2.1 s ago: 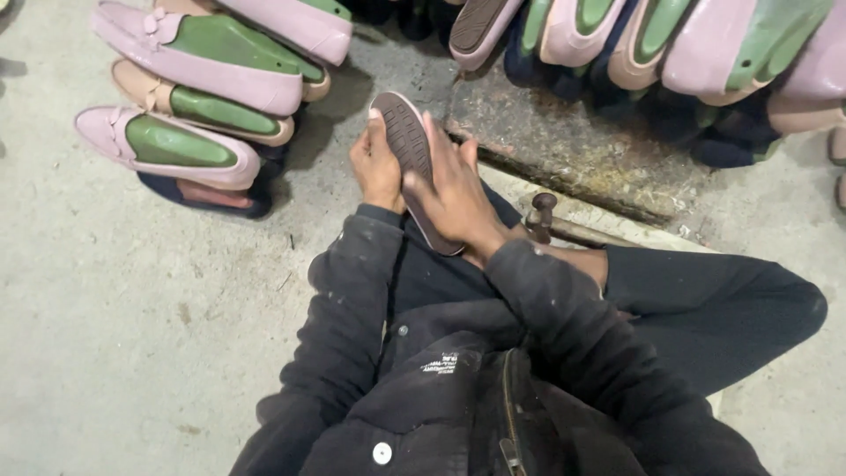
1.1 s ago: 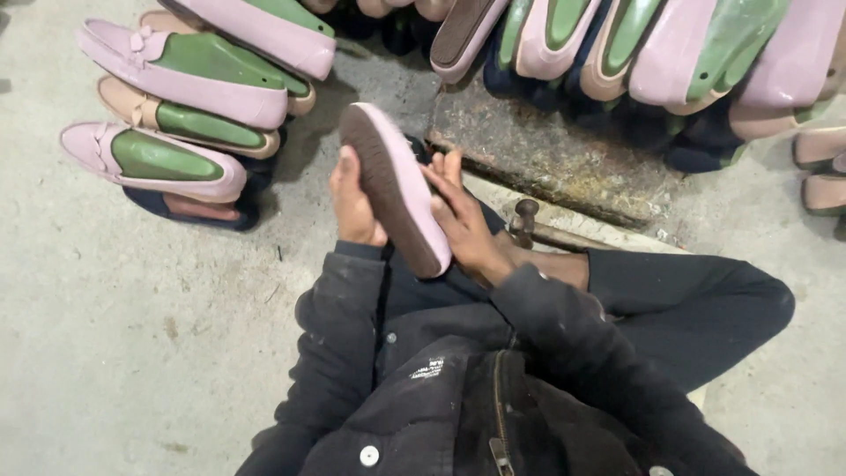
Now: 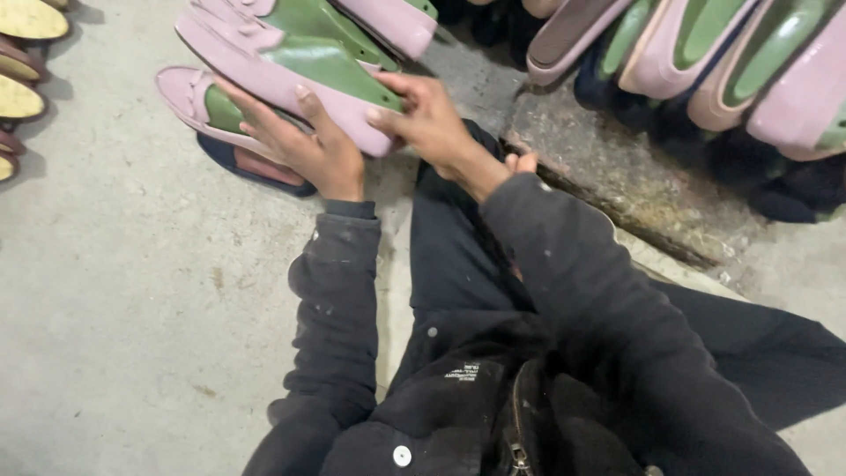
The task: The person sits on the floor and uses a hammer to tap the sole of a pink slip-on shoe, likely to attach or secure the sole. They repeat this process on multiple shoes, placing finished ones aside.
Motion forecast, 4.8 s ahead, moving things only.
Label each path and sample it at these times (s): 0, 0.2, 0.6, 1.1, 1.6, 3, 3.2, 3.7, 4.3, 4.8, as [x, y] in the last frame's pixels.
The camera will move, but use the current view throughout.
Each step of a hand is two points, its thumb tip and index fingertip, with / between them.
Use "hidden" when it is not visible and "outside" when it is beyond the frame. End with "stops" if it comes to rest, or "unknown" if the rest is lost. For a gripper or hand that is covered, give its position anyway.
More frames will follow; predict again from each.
pink loafer on green last: [284, 82] [248, 68] [243, 72] [247, 80] stops
pink loafer on green last: [575, 37] [575, 37] [575, 37] outside outside [817, 15] [813, 11] [802, 21] [782, 39] [782, 39]
left hand: [300, 101]/[219, 86] [277, 95]/[207, 84] [280, 88]/[237, 68] [599, 31]/[585, 5] [594, 54]/[587, 14] outside outside outside outside [836, 138]/outside
right hand: [363, 114]/[360, 71] [307, 89]/[312, 52] [320, 83]/[323, 58] [588, 42]/[579, 53] [565, 109]/[556, 91] [837, 41]/[844, 34] [827, 37]/outside [827, 26]/outside outside outside

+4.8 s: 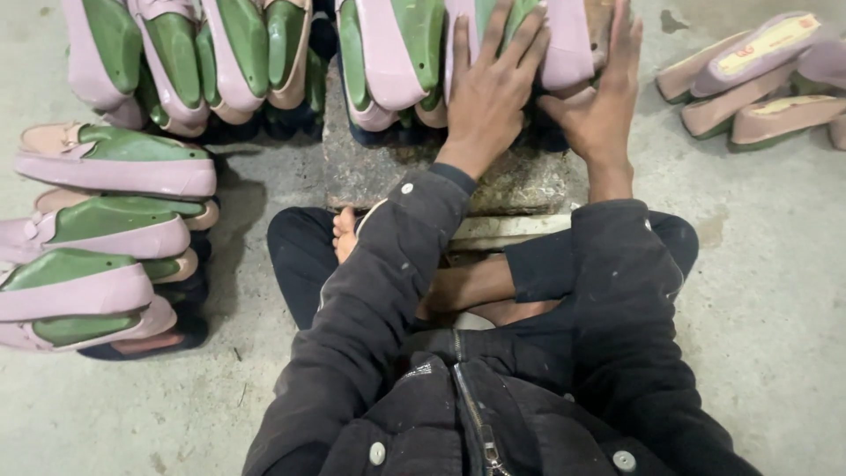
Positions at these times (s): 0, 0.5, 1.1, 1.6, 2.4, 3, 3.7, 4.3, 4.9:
navy shoe with brown sole: hidden hidden hidden hidden hidden [839, 366] outside [812, 332] [365, 329]
left hand: [505, 89]/[547, 24] [525, 87]/[544, 18] [525, 89]/[545, 18] [503, 85]/[533, 52] [548, 134]/[569, 111] [657, 218]/[685, 196] [821, 330]/[808, 318] [790, 291]/[783, 286] [383, 277]/[358, 229]
right hand: [536, 91]/[626, 7] [555, 85]/outside [538, 92]/[618, 4] [540, 104]/[597, 60] [545, 108]/[592, 75] [708, 204]/[693, 186] [814, 332]/outside [803, 330]/[845, 349] [472, 252]/[476, 245]

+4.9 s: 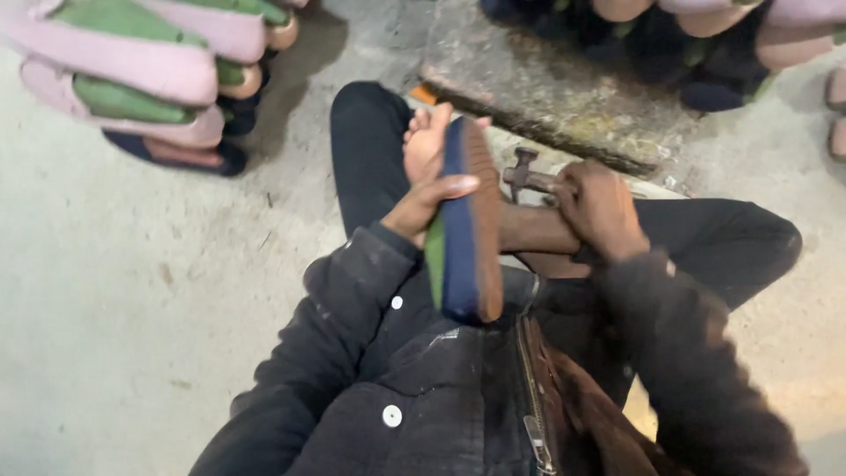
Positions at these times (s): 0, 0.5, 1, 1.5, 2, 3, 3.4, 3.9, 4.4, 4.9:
navy shoe with brown sole: [465, 222] [416, 272] [438, 274] [436, 263] [424, 243] [388, 192] [323, 36] [453, 211] [416, 199] [396, 181]
hammer with wooden handle: [545, 181] [544, 162] [524, 295] [513, 298] [497, 259] [461, 156] [495, 85] [563, 249] [511, 253] [472, 198]
left hand: [481, 176]/[458, 114] [400, 184]/[426, 182] [433, 188]/[449, 211] [441, 185]/[437, 202] [432, 176]/[426, 192] [402, 139]/[432, 160] [444, 110]/outside [494, 246]/[451, 204] [450, 248]/[447, 244] [447, 233]/[455, 228]
right hand: [555, 188]/[561, 182] [542, 187]/[537, 139] [500, 310]/[474, 277] [487, 309]/[464, 271] [468, 260]/[463, 236] [402, 129]/[396, 133] [418, 50]/[404, 30] [515, 243]/[499, 210] [476, 247]/[463, 232] [428, 185]/[439, 194]

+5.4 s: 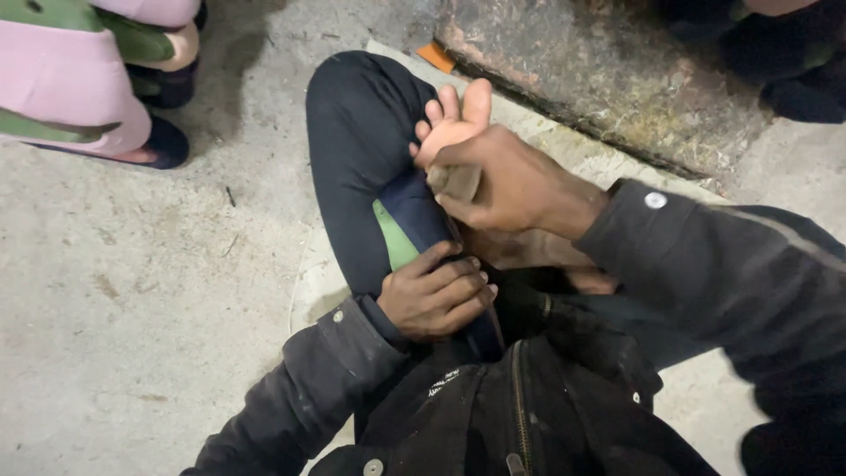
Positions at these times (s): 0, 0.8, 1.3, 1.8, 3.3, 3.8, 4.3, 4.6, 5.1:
navy shoe with brown sole: [430, 245] [431, 260] [446, 246] [524, 317] [402, 231] [435, 135] [407, 70] [442, 147] [462, 211]
hammer with wooden handle: [456, 182] [548, 279] [660, 400] [705, 369] [695, 390] stops
left hand: [492, 291]/[488, 290] [394, 196]/[416, 157] [501, 250]/[460, 189] [572, 345]/[559, 275] [386, 190]/[378, 149] [405, 132]/[308, 52] [391, 44]/outside [435, 119]/[381, 34] [471, 161]/[457, 97]
right hand: [442, 197]/[413, 159] [480, 217]/[484, 230] [528, 278]/[556, 187] [589, 315]/[598, 285] [420, 219]/[432, 179] [470, 118]/[407, 91] [437, 65]/[428, 11] [471, 104]/[455, 34] [476, 140]/[449, 100]

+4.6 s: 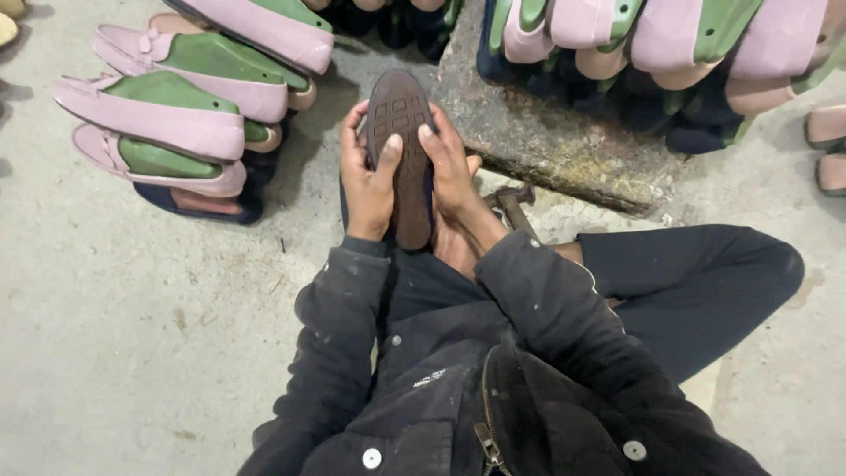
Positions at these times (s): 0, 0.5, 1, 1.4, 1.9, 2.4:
navy shoe with brown sole: [403, 159] [414, 191] [418, 192] [414, 194] [402, 189] [396, 171]
left hand: [394, 137]/[365, 101] [406, 144]/[399, 118] [417, 141]/[411, 107] [393, 137]/[404, 108] [396, 151]/[371, 117] [353, 137]/[404, 121]
right hand: [411, 127]/[403, 98] [417, 146]/[404, 131] [418, 132]/[402, 131] [402, 134]/[389, 133] [395, 183]/[407, 137] [391, 223]/[401, 169]

